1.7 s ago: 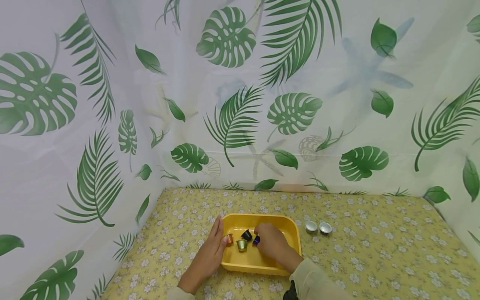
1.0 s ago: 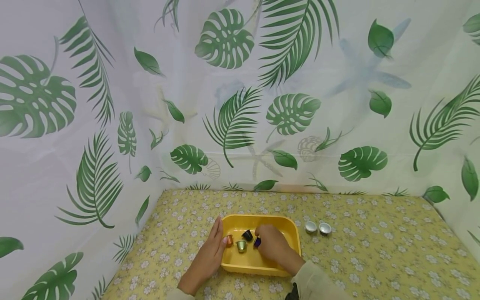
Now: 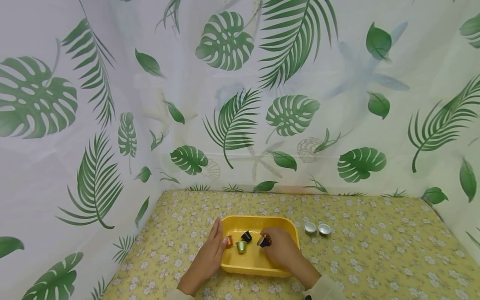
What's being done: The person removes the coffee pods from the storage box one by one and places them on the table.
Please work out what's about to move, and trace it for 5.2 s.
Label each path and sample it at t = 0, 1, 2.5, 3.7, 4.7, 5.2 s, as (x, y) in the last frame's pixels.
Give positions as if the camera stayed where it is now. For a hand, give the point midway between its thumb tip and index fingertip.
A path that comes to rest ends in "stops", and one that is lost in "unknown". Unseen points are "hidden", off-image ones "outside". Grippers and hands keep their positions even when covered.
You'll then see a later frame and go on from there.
dark blue coffee pod: (263, 242) (273, 240) (295, 237) (317, 233) (331, 231) (336, 229)
right hand: (267, 235) (275, 233) (297, 229) (315, 225) (327, 223) (332, 221)

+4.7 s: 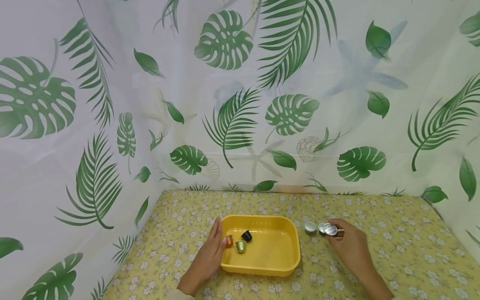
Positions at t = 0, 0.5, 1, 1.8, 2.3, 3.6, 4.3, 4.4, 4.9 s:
right hand: (327, 223) (332, 221) (336, 220) (335, 221) (335, 222) (341, 223) (338, 219) (336, 218) (323, 215)

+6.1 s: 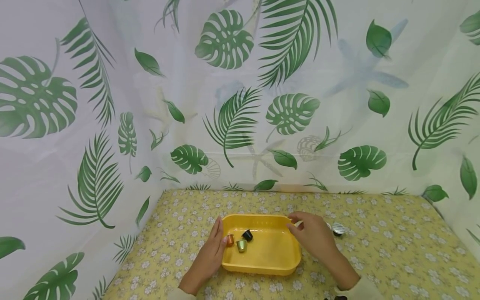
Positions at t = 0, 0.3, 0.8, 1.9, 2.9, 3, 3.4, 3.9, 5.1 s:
black coffee pod: (247, 236) (247, 236) (247, 236) (247, 236) (247, 236) (247, 236) (247, 235) (251, 239) (259, 231)
right hand: (290, 216) (283, 220) (273, 220) (260, 220) (252, 222) (251, 223) (252, 230) (257, 232) (262, 227)

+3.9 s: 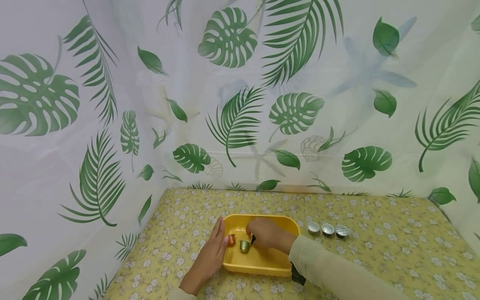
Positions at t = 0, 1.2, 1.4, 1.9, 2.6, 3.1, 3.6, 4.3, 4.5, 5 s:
black coffee pod: (253, 239) (261, 232) (263, 230) (270, 229) (285, 233) (299, 235) (308, 235) (318, 238) stops
right hand: (259, 233) (264, 227) (266, 226) (272, 225) (286, 227) (299, 227) (307, 227) (316, 232) stops

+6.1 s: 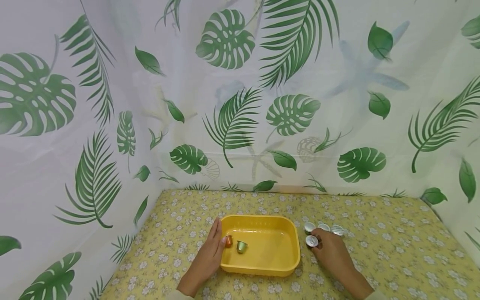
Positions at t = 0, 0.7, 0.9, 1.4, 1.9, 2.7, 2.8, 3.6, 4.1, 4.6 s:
right hand: (310, 233) (315, 235) (314, 235) (305, 233) (293, 231) (277, 234) (275, 235) (262, 239) (257, 241) (254, 239)

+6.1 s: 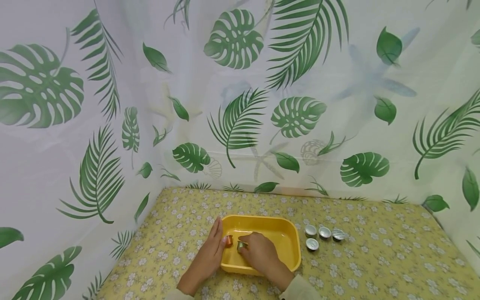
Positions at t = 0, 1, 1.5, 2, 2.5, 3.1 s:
light green coffee pod: (241, 247) (241, 246) (243, 247) (244, 248) (246, 247) (251, 245)

